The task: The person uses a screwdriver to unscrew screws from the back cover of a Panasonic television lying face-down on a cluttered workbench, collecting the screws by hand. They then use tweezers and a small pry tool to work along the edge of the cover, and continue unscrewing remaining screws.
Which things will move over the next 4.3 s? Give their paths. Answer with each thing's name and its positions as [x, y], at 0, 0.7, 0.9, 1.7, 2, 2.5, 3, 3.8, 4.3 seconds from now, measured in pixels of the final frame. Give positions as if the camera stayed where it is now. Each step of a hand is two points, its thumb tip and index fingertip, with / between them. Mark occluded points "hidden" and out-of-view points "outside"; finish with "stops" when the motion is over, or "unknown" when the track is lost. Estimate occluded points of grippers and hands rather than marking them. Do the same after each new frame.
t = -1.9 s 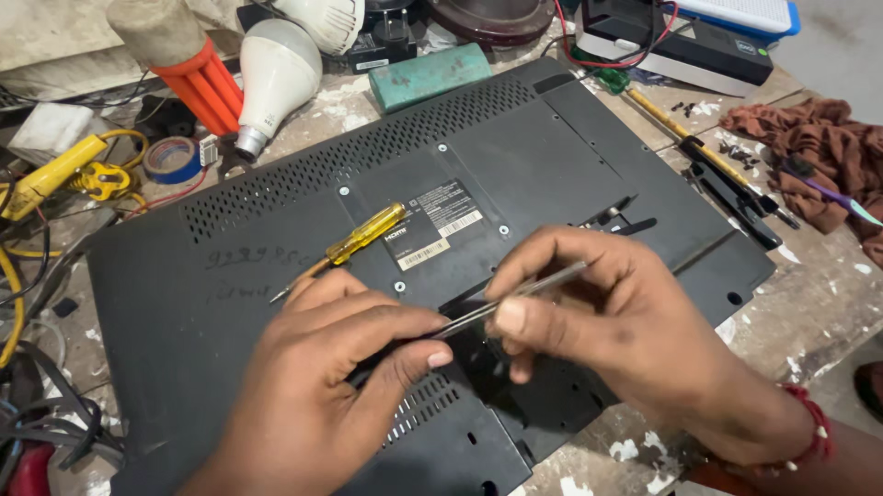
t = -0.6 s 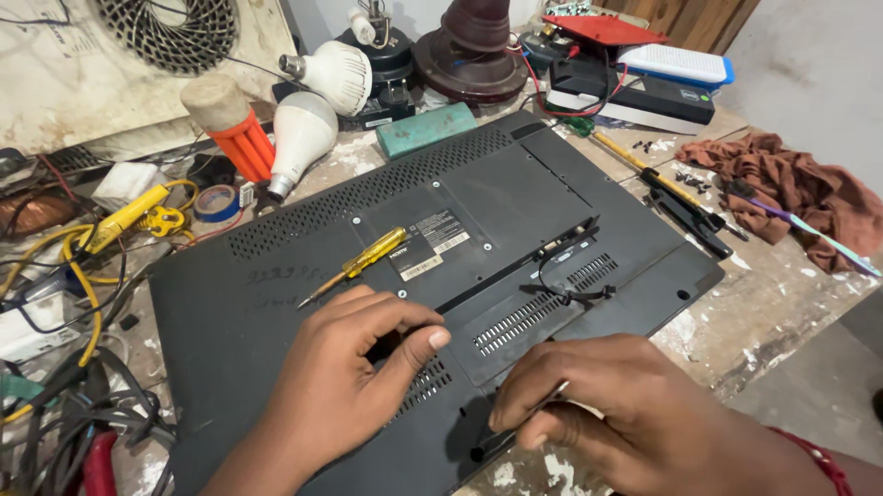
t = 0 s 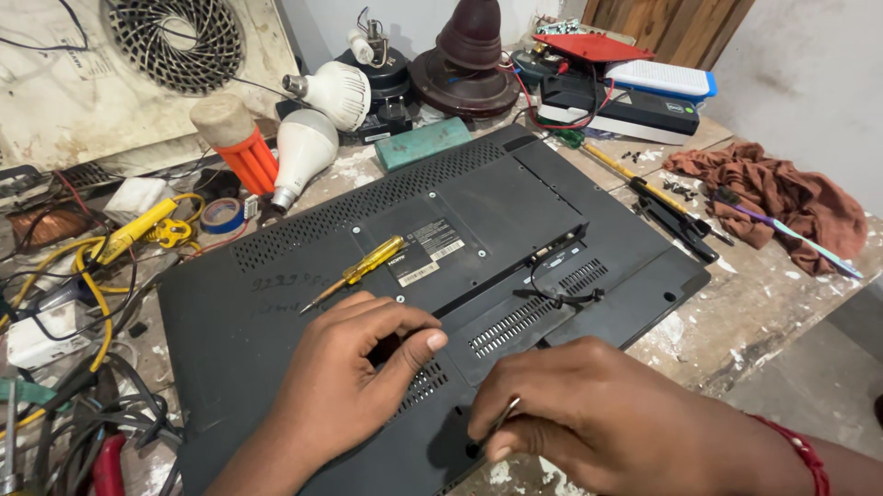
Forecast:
metal tweezers: [499, 424] [498, 400] [494, 397] [497, 395] [482, 429] [487, 410] [490, 411] [491, 412] [501, 419]
right hand: [495, 455]/[493, 435] [488, 437]/[485, 422] [482, 435]/[482, 425] [494, 427]/[485, 412] [514, 458]/[474, 438] [494, 446]/[480, 432] [506, 429]/[492, 435] [524, 425]/[490, 436] [509, 423]/[494, 438]

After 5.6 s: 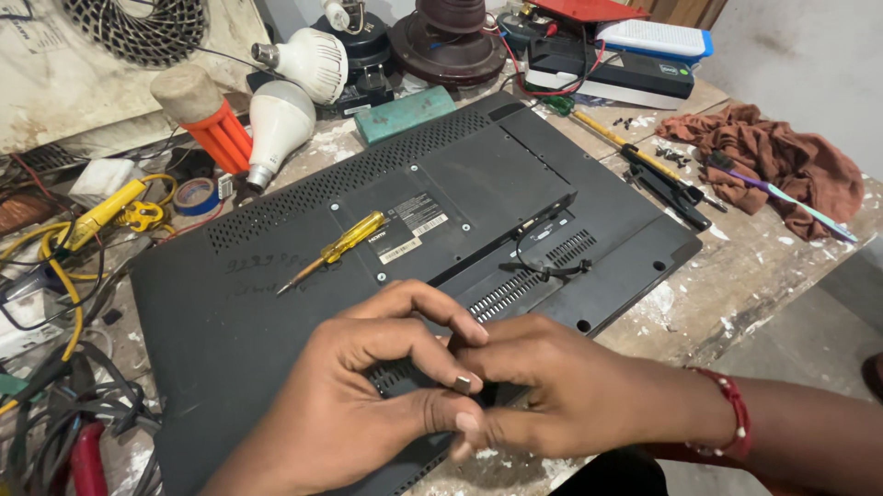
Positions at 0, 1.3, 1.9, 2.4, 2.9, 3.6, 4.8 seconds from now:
metal tweezers: [464, 393] [469, 390] [460, 370] [468, 363] [490, 301] [360, 224] [295, 241]
small screwdriver with translucent yellow handle: [333, 252] [333, 252] [333, 252] [333, 252] [333, 252] [333, 252] [382, 238]
left hand: [479, 422]/[467, 394] [407, 299]/[414, 284] [410, 302]/[417, 291] [454, 365]/[468, 331] [437, 322]/[445, 298] [353, 269]/[341, 248] [294, 262]/[278, 245]
right hand: [474, 434]/[468, 413] [459, 428]/[433, 409] [445, 411]/[441, 397] [456, 410]/[454, 392] [477, 331]/[452, 314] [345, 246]/[339, 236] [410, 226]/[405, 206]

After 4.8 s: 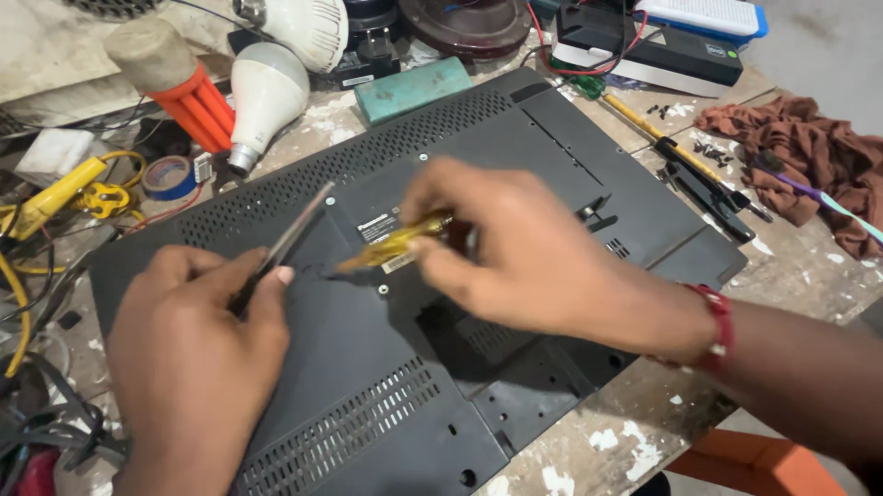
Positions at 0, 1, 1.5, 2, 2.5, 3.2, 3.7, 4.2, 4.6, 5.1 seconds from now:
metal tweezers: [281, 248] [295, 274] stops
small screwdriver with translucent yellow handle: [386, 249] [493, 428] [489, 475] [477, 467] [467, 459] [448, 458] [470, 451] [466, 424] [471, 449] [470, 457]
left hand: [280, 276]/[261, 254] [426, 393]/[419, 374] [422, 401]/[415, 385] outside/[456, 437] outside/[476, 472] outside/[479, 420] outside/[494, 471] outside/[473, 448] outside/[474, 462] outside/[496, 458]
right hand: [423, 246]/[417, 219] [518, 425]/[493, 384] outside/[488, 453] outside outside/[418, 485] outside outside/[454, 483] outside/[462, 445] outside/[478, 481] outside/[454, 454]

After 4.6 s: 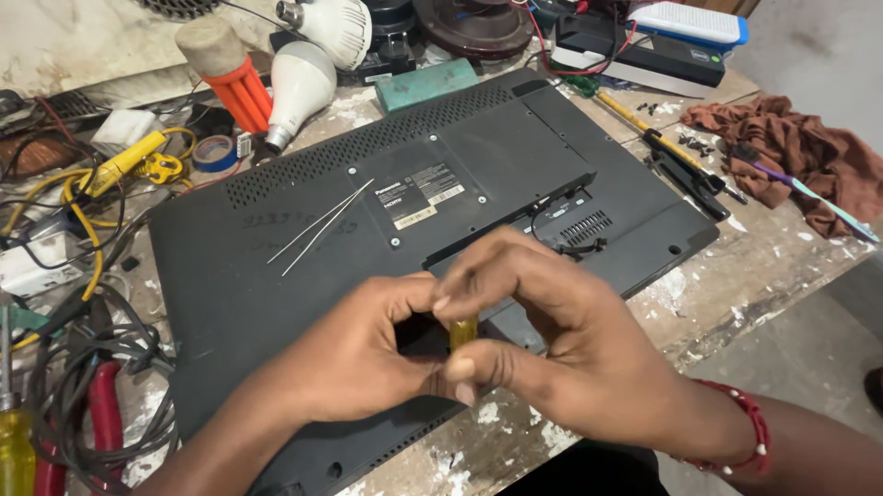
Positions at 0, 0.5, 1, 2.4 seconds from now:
left hand: [477, 395]/[464, 352] [469, 405]/[481, 347] [473, 404]/[473, 359] [464, 405]/[469, 350]
right hand: [470, 367]/[461, 324] [474, 344]/[444, 299] [464, 339]/[443, 316] [467, 346]/[419, 315]

